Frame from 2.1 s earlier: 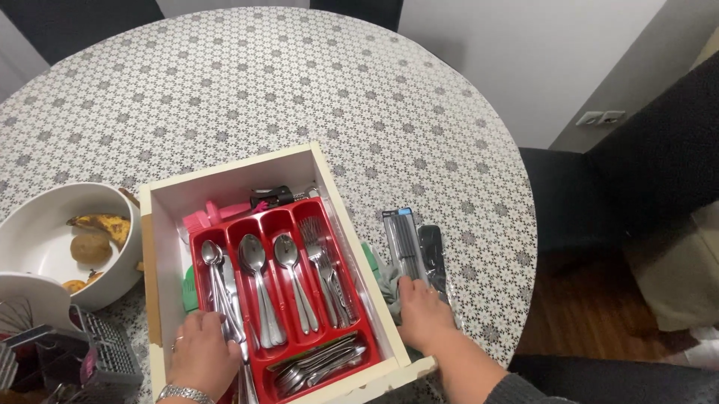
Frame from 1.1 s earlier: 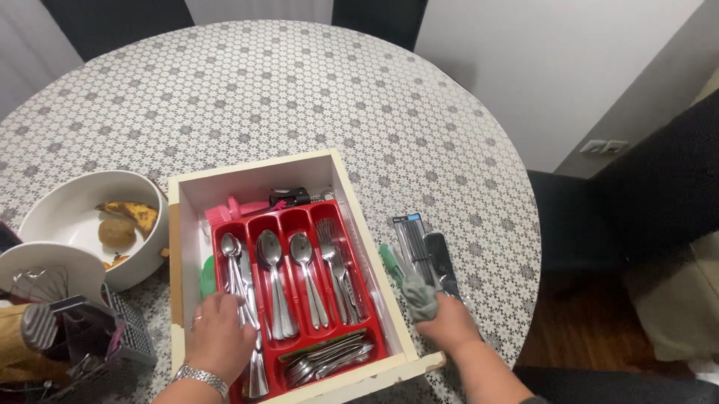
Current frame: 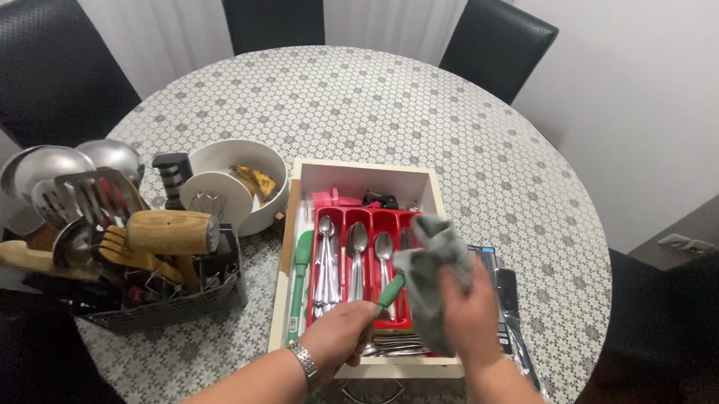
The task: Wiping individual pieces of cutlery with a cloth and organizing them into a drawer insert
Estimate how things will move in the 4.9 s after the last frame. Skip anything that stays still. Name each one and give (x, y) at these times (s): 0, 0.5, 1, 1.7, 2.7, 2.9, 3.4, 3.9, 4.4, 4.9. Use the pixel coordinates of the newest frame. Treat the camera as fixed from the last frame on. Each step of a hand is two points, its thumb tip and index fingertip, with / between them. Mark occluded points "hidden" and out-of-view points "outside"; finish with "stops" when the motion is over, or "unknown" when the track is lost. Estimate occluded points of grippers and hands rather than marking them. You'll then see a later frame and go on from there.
grey-green cloth: (430, 275) (384, 294) (392, 335) (391, 332) (518, 310) (526, 352) (535, 356) (492, 305) (436, 259) (471, 286)
green silicone brush: (388, 295) (357, 350) (306, 243) (306, 249) (302, 271) stops
black spatula in plastic wrap: (512, 320) (512, 320) (512, 320) (512, 320) (512, 320) (512, 320) (530, 294) (400, 251) (419, 339) (415, 343)
left hand: (371, 304)/(370, 329) (367, 305)/(387, 308) (310, 276)/(305, 244) (311, 305)/(310, 269) (322, 298)/(320, 266) (320, 296)/(320, 267) (335, 290)/(336, 266) (404, 276)/(413, 271) (405, 371)/(411, 368) (388, 394)/(386, 392)
right hand: (443, 269)/(438, 252) (369, 291)/(353, 275) (410, 328)/(406, 322) (408, 333)/(405, 314) (535, 298)/(543, 299) (509, 355)/(528, 353) (525, 335)/(528, 328) (477, 310)/(479, 297) (446, 261)/(437, 259) (469, 280)/(471, 257)

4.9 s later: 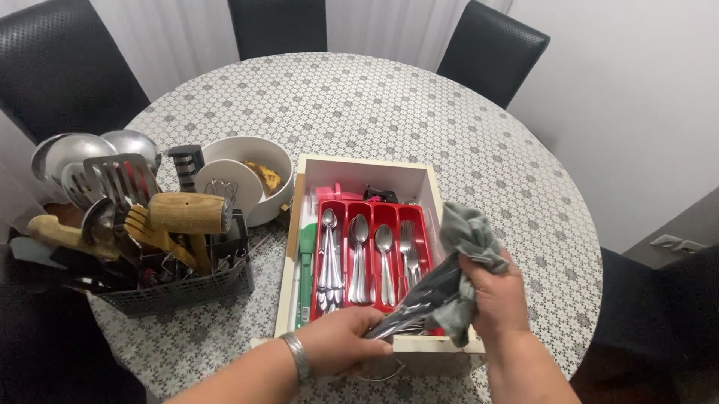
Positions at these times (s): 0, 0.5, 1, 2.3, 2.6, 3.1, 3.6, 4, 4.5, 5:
grey-green cloth: (466, 258) (376, 275) (413, 299) (407, 302) (407, 303) (331, 283) (368, 237) (409, 221) (418, 235) (395, 280)
black spatula in plastic wrap: (416, 303) (414, 258) (347, 241) (331, 244) (332, 244) (359, 247) (359, 262) (374, 260) (379, 273) (322, 248)
left hand: (391, 352)/(389, 351) (380, 327)/(389, 312) (338, 295)/(349, 294) (329, 313)/(344, 274) (330, 312)/(344, 276) (342, 289)/(347, 304) (334, 313)/(342, 287) (339, 317)/(351, 292) (335, 336)/(351, 293) (319, 305)/(331, 257)
right hand: (464, 251)/(467, 233) (387, 297)/(374, 274) (423, 319)/(421, 307) (416, 319)/(418, 302) (414, 316)/(417, 304) (355, 316)/(325, 291) (410, 271)/(365, 235) (407, 232)/(391, 214) (434, 267)/(421, 246) (412, 320)/(400, 283)

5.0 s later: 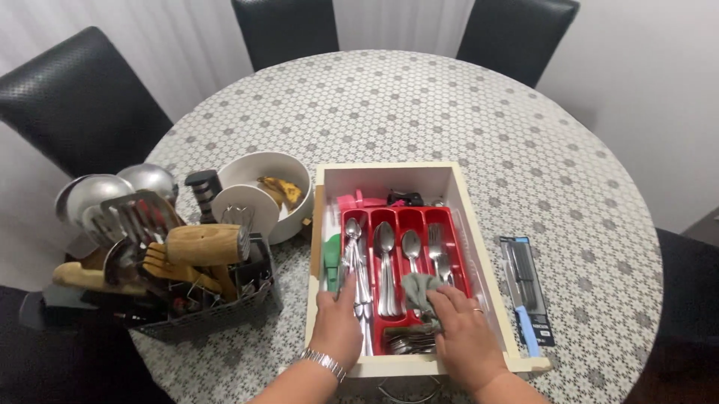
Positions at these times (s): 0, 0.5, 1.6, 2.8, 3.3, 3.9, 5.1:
grey-green cloth: (420, 293) (419, 306) (418, 309) (560, 285) (532, 340) (422, 308) (436, 323)
black spatula in plastic wrap: (335, 275) (330, 257) (327, 252) (327, 279) stops
blue-handled knife: (520, 305) (520, 305) (520, 305) (520, 305) (514, 318) (394, 261) hidden
left hand: (341, 327)/(350, 274) (340, 323)/(339, 282) (357, 342)/(340, 313) (360, 327)/(346, 311) (373, 325)/(359, 328) (407, 305)/(419, 311) (423, 349)/(426, 354)
right hand: (442, 336)/(426, 297) (444, 339)/(427, 300) (443, 336)/(427, 303) (563, 294)/(566, 290) (540, 357)/(541, 346) (423, 335)/(413, 313) (428, 310)/(430, 304)

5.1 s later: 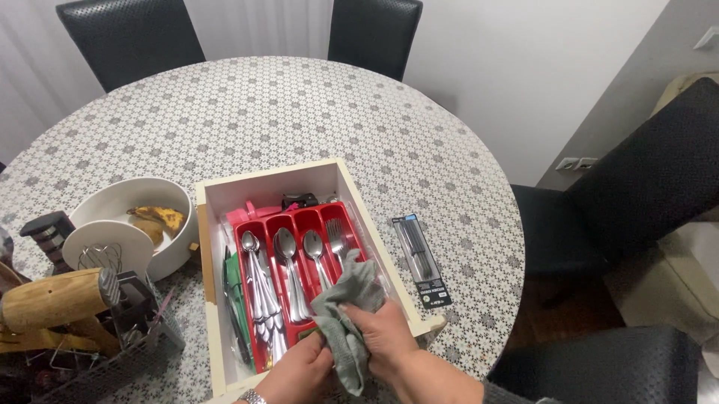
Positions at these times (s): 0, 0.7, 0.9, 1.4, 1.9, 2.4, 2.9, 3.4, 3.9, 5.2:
grey-green cloth: (346, 314) (355, 309) (398, 264) (389, 282) (388, 293) (449, 262) (414, 267) (442, 233) (365, 277) (351, 259)
blue-handled knife: hidden (341, 326) (344, 327) (335, 327) (236, 308) (247, 322) stops
utensil in cardboard blister pack: (421, 261) (421, 261) (421, 261) (421, 261) (421, 261) (421, 261) (414, 232) (420, 194) (319, 296) (335, 307)
left hand: (342, 342)/(347, 346) (348, 335)/(352, 342) (346, 340)/(348, 359) (340, 350)/(347, 348) (265, 375)/(258, 329) (290, 356)/(294, 348) (356, 351)/(338, 351) (359, 342)/(340, 349) (308, 280)/(316, 263) (360, 329)/(307, 269)
right hand: (336, 304)/(339, 298) (348, 302)/(344, 300) (396, 248)/(397, 248) (380, 258)/(390, 265) (384, 295)/(388, 290) (452, 254)/(460, 256) (417, 274)/(437, 267) (432, 230)/(435, 232) (367, 285)/(371, 271) (350, 261)/(351, 263)

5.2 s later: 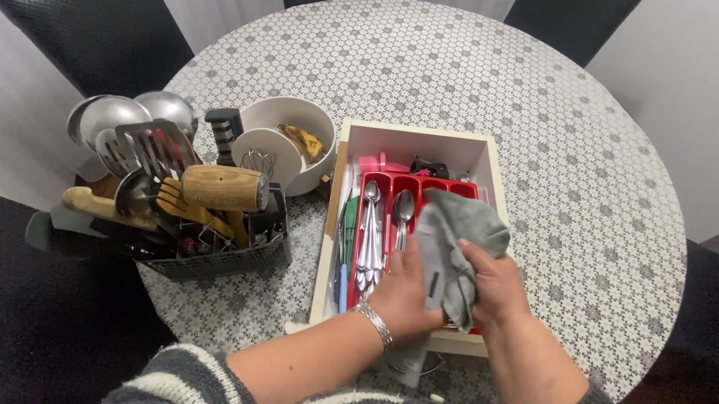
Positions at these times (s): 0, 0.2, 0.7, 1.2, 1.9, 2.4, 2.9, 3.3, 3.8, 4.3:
grey-green cloth: (463, 241) (474, 249) (465, 275) (462, 278) (480, 271) (513, 274) stops
utensil in cardboard blister pack: (427, 281) (388, 226) (344, 223) (340, 216) (346, 215) (342, 221) stops
bunch of steel spoons: (427, 243) (427, 243) (427, 243) (427, 243) (427, 243) (427, 243) (436, 220) (437, 222) (405, 227) (405, 219)
left hand: (453, 315)/(415, 233) (397, 266)/(382, 219) (359, 266)/(352, 210) (330, 248)/(337, 233) (337, 258)/(357, 241) (405, 270)/(413, 273) (430, 247)/(431, 238) (428, 231)/(425, 237) (387, 230)/(394, 232) (383, 232)/(388, 238)
right hand: (462, 243)/(460, 245) (474, 250)/(469, 253) (463, 267)/(467, 264) (460, 270)/(463, 266) (481, 267)/(481, 267) (504, 283)/(518, 288) (507, 292)/(517, 299) (505, 288)/(516, 296) (501, 286)/(513, 296) (507, 289)/(516, 293)

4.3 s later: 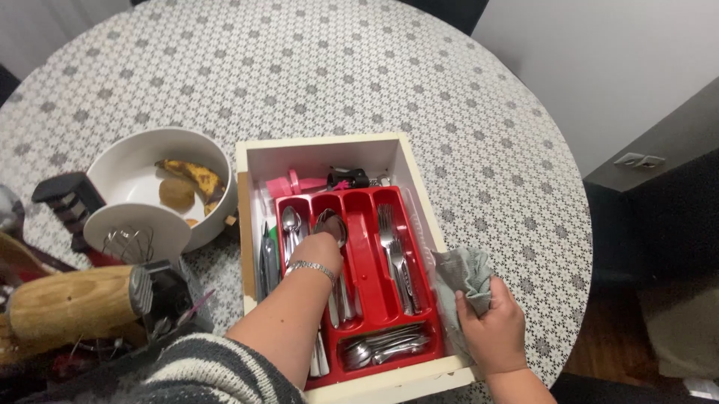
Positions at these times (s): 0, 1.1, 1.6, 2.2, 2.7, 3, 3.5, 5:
grey-green cloth: (463, 283) (456, 300) (445, 295) (481, 252) (535, 312) (526, 313) (465, 316) (440, 294)
bunch of steel spoons: (340, 273) (353, 245) stops
single steel spoon: hidden (348, 238) (401, 249) (401, 249) (401, 249) (387, 236) (419, 224) (468, 297)
left hand: (323, 264)/(330, 267) (341, 245)/(342, 253) (409, 268)/(408, 279) (490, 230)/(501, 217) (381, 228)/(374, 233) (376, 273)/(369, 270) (393, 261)/(379, 265) (421, 304)/(421, 300)
right hand: (462, 298)/(471, 299) (469, 287)/(457, 290) (457, 279)/(441, 285) (472, 276)/(456, 265) (450, 278)/(444, 283) (443, 264)/(438, 263) (443, 284)/(439, 276) (451, 264)/(445, 268)

